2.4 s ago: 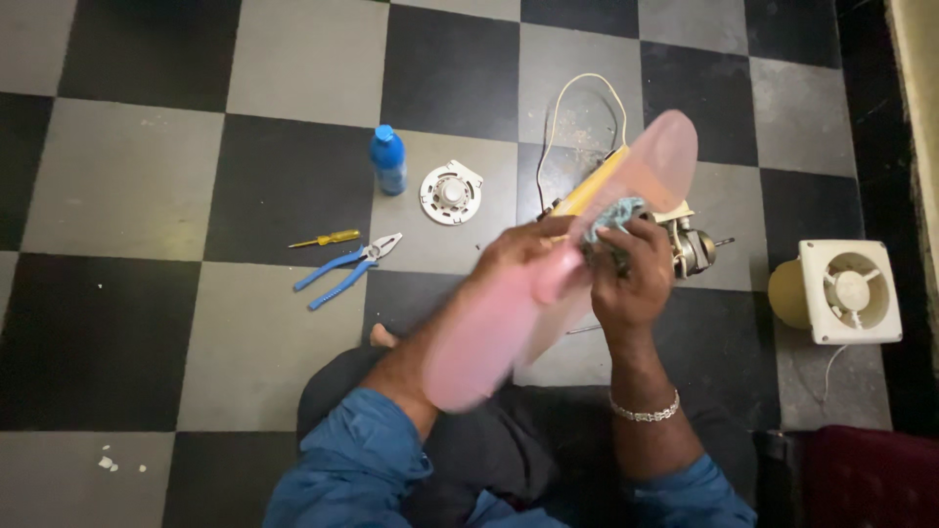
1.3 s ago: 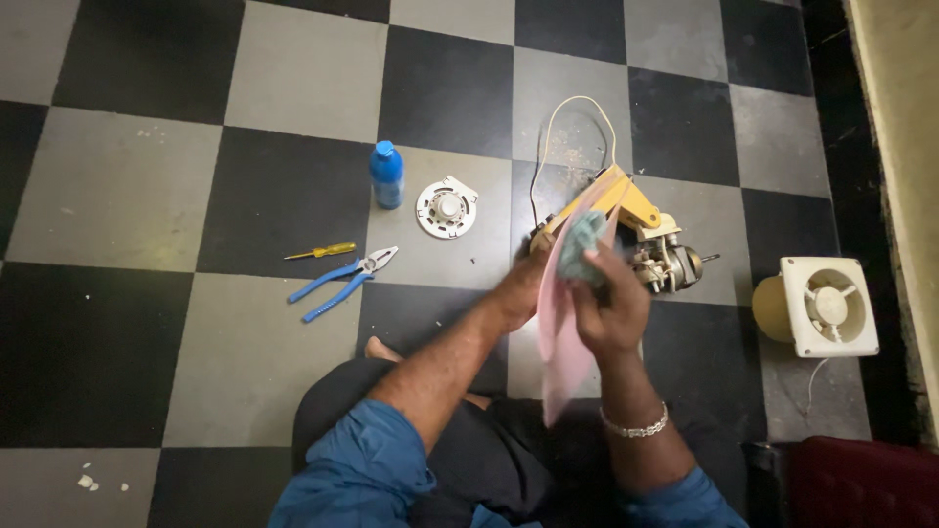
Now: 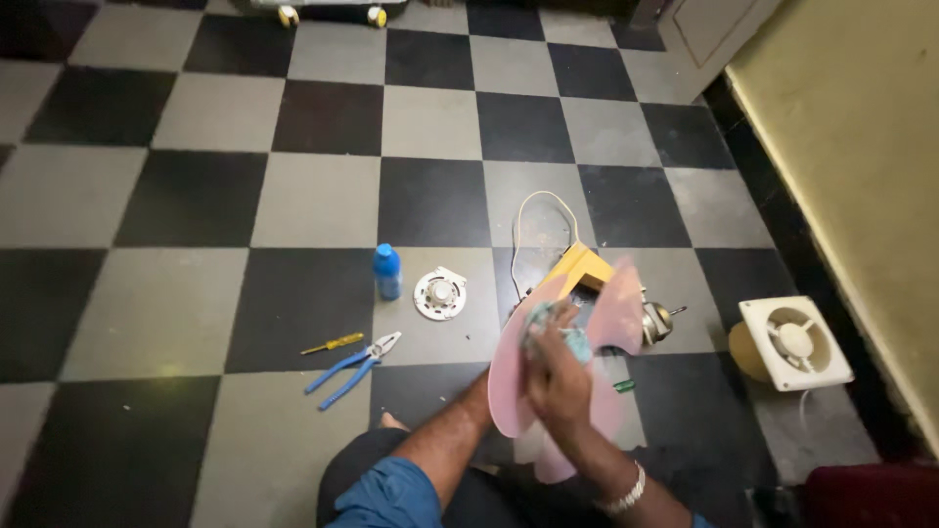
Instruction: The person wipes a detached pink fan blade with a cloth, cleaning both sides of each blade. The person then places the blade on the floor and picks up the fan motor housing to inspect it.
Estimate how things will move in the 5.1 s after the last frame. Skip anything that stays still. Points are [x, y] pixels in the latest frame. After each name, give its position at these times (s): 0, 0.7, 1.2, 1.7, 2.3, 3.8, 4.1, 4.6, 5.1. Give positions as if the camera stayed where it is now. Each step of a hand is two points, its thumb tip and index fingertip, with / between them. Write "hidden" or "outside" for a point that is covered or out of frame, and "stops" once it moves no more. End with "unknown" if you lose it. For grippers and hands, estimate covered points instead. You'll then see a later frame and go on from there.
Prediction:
pink three-bladed fan propeller: [565, 359] [544, 356] [542, 353] [542, 357] [549, 367] [531, 280] [560, 323] [576, 314] [587, 303]
blue-green cloth: [555, 330] [515, 365] [567, 325] [553, 325] [562, 340] [617, 324] [528, 335] [527, 326] [546, 274]
left hand: [564, 327]/[576, 302] [551, 361]/[564, 346] [543, 355]/[549, 311] [550, 367]/[557, 345] [552, 372]/[559, 355] [498, 277]/[499, 242] [534, 307]/[536, 287] [558, 328]/[548, 289] [570, 293]/[569, 256]
right hand: [533, 352]/[536, 328] [544, 393]/[535, 376] [569, 354]/[578, 319] [559, 350]/[565, 318] [561, 351]/[567, 334] [639, 296]/[637, 282] [557, 319]/[549, 307] [575, 325]/[546, 304] [591, 304]/[569, 282]

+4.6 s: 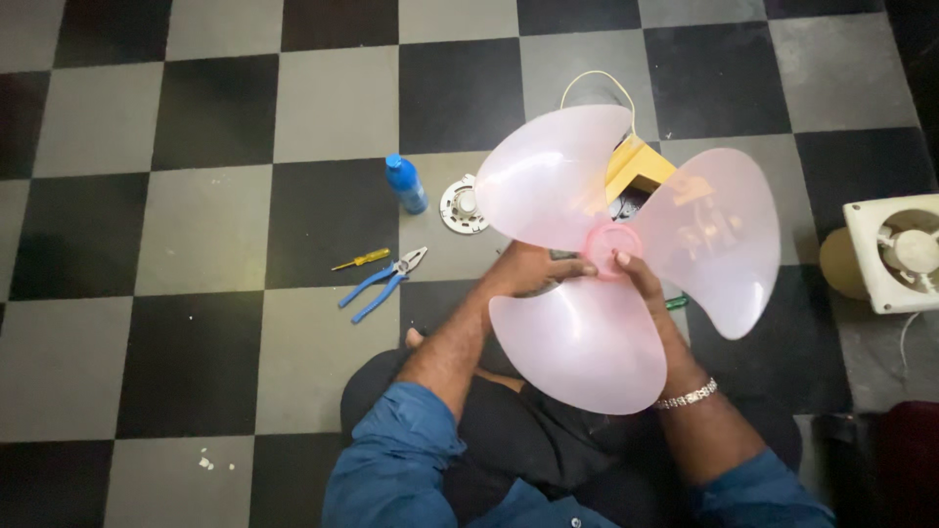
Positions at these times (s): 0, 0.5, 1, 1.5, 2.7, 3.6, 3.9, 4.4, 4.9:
pink three-bladed fan propeller: [615, 251] [633, 236] [633, 229] [635, 229] [645, 232] [651, 236] [647, 235] [661, 234] [659, 224]
blue-green cloth: [562, 261] [576, 205] [595, 204] [595, 204] [584, 180] [608, 238] [584, 189] [598, 223] [531, 189]
left hand: [591, 268]/[584, 220] [599, 232]/[599, 185] [672, 308]/[680, 254] [671, 349]/[684, 298] [584, 199]/[612, 135] [629, 220]/[649, 194] [598, 163]/[608, 139] [595, 199]/[615, 159] [543, 153]/[528, 129]
right hand: [610, 267]/[581, 238] [635, 239]/[616, 208] [651, 243]/[626, 209] [645, 241]/[621, 206] [661, 242]/[640, 197] [702, 221]/[642, 193] [723, 232]/[640, 187] [733, 222]/[670, 182] [716, 219]/[658, 186]

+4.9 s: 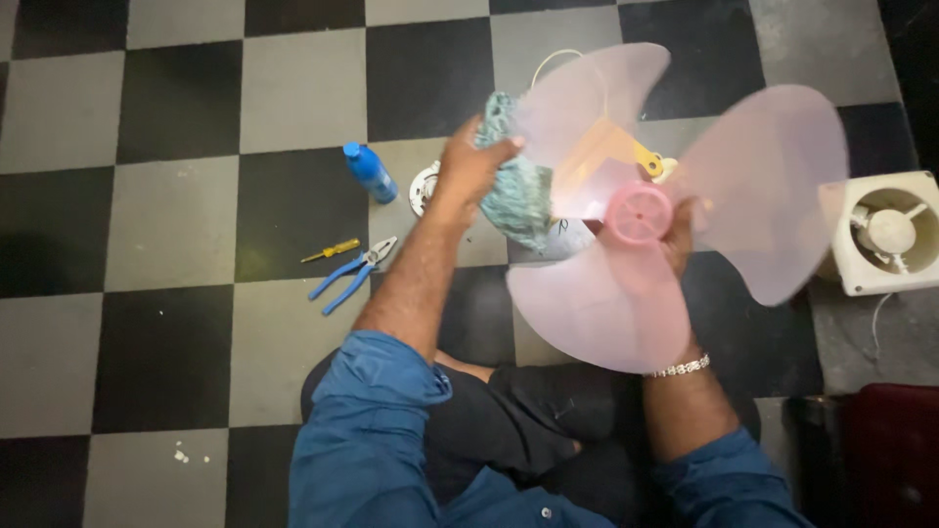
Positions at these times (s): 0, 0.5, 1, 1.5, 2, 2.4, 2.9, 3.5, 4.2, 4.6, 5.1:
pink three-bladed fan propeller: [638, 213] [525, 201] [550, 198] [548, 204] [540, 208] [556, 179] [550, 145] [580, 152] [556, 147] [563, 166] [555, 177]
blue-green cloth: [511, 179] [434, 158] [544, 142] [568, 93] [474, 51] [493, 73] [627, 148] [539, 141] [486, 71] [479, 29] [449, 40]
left hand: [521, 141]/[507, 118] [436, 115]/[424, 89] [555, 179]/[542, 126] [579, 148]/[585, 97] [478, 71]/[472, 40] [492, 95]/[494, 60] [629, 162]/[624, 107] [505, 87]/[514, 91] [492, 83]/[464, 58] [537, 104]/[523, 58] [513, 74]/[490, 46]
right hand: [695, 207]/[638, 175] [713, 193]/[725, 176] [681, 213]/[657, 169] [687, 229]/[669, 178] [682, 227]/[670, 176] [695, 225]/[700, 169] [687, 201]/[682, 157] [782, 201]/[685, 151] [670, 189]/[673, 153] [696, 204]/[692, 163] [682, 209]/[676, 168]

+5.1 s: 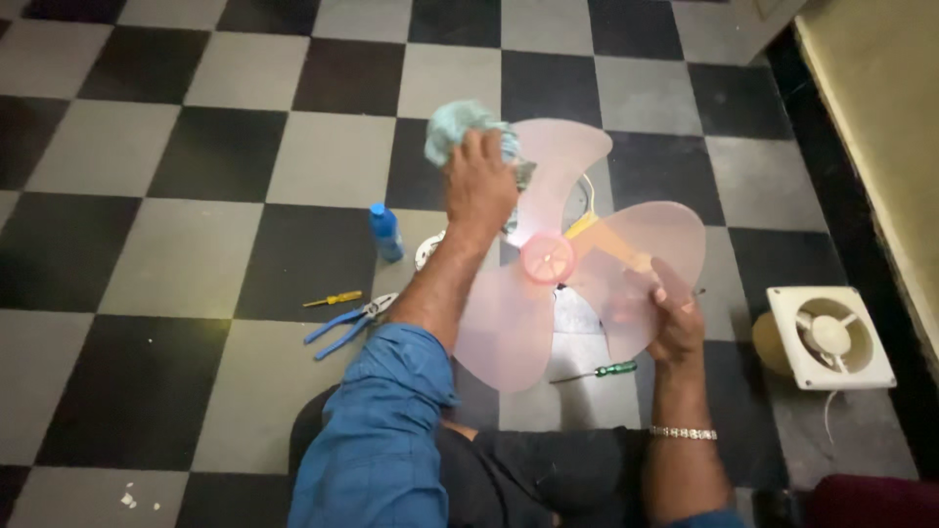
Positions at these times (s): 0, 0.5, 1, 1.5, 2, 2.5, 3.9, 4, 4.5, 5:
pink three-bladed fan propeller: [547, 258] [529, 270] [543, 249] [538, 259] [555, 242] [556, 220] [520, 262] [510, 263] [541, 235] [543, 239]
blue-green cloth: [472, 139] [511, 128] [487, 129] [560, 150] [455, 185] [449, 169] [600, 182] [578, 164] [525, 145] [540, 178]
left hand: [521, 171]/[505, 148] [535, 140]/[526, 120] [509, 150]/[495, 135] [565, 181]/[569, 172] [477, 156]/[464, 172] [491, 195]/[468, 171] [588, 190]/[606, 169] [543, 161]/[555, 135] [551, 213]/[550, 204] [553, 249]/[561, 242]
right hand: [655, 294]/[648, 261] [643, 293]/[637, 261] [653, 286]/[651, 255] [645, 292]/[644, 259] [734, 282]/[658, 251] [633, 288]/[630, 250] [611, 309]/[601, 263] [611, 309]/[601, 264] [612, 293]/[612, 254] [617, 289]/[618, 255]

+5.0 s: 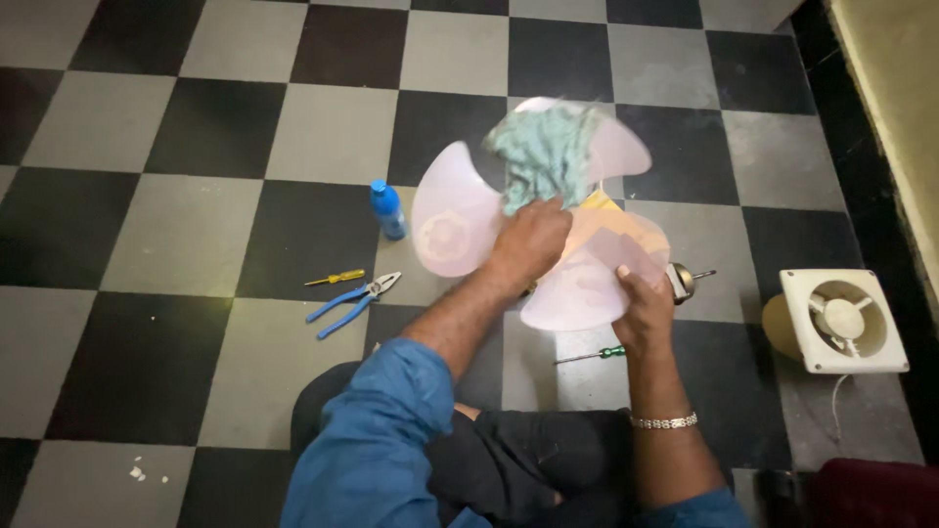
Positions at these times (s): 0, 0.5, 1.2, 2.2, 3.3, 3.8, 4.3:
pink three-bladed fan propeller: [546, 217] [582, 191] [601, 199] [563, 238] [581, 210] [567, 211] [576, 202]
blue-green cloth: [544, 154] [473, 364] [564, 277] [491, 282] [521, 119] [525, 128] [506, 163]
left hand: [556, 228]/[564, 221] [511, 287]/[505, 272] [543, 178]/[548, 167] [503, 169]/[512, 188] [517, 134]/[526, 92] [522, 134]/[541, 112] [562, 182]/[583, 167]
right hand: [621, 270]/[622, 235] [661, 261]/[660, 231] [680, 249]/[649, 226] [710, 272]/[658, 227] [678, 279]/[685, 247] [674, 284]/[680, 252] [670, 271]/[673, 241]

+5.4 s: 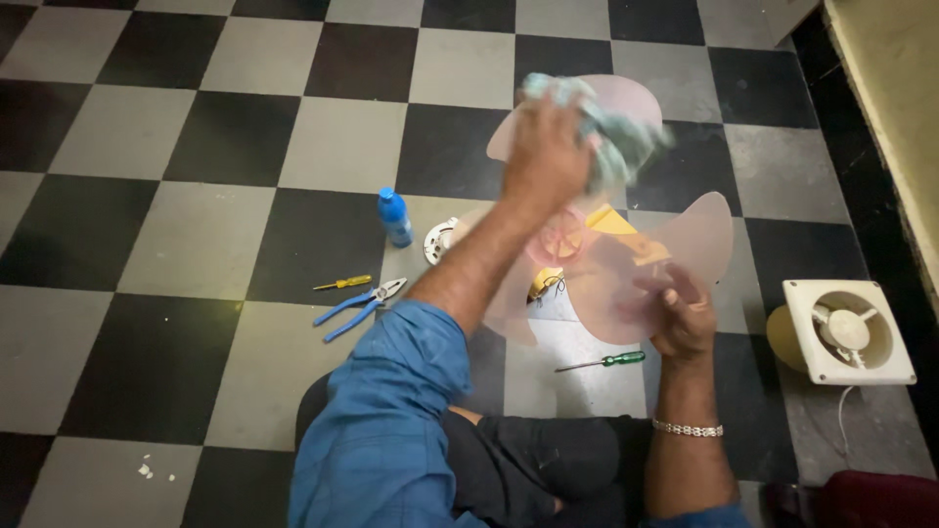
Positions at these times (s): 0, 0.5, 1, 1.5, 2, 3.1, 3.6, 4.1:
pink three-bladed fan propeller: [559, 236] [545, 251] [554, 270] [566, 229] [568, 231] [553, 224] [579, 251] [568, 186]
blue-green cloth: [605, 135] [578, 137] [586, 240] [527, 220] [529, 164] [526, 89] [530, 226] [539, 232]
left hand: [596, 139]/[580, 89] [556, 122]/[581, 96] [581, 274]/[602, 225] [548, 178]/[541, 179] [565, 182]/[565, 146] [530, 98]/[543, 65] [553, 218]/[530, 236] [521, 196]/[535, 202]
right hand: [669, 294]/[664, 265] [664, 285]/[659, 257] [660, 290]/[651, 264] [722, 270]/[646, 234] [628, 289]/[628, 250] [650, 304]/[653, 261] [715, 275]/[678, 251] [627, 280]/[613, 242]

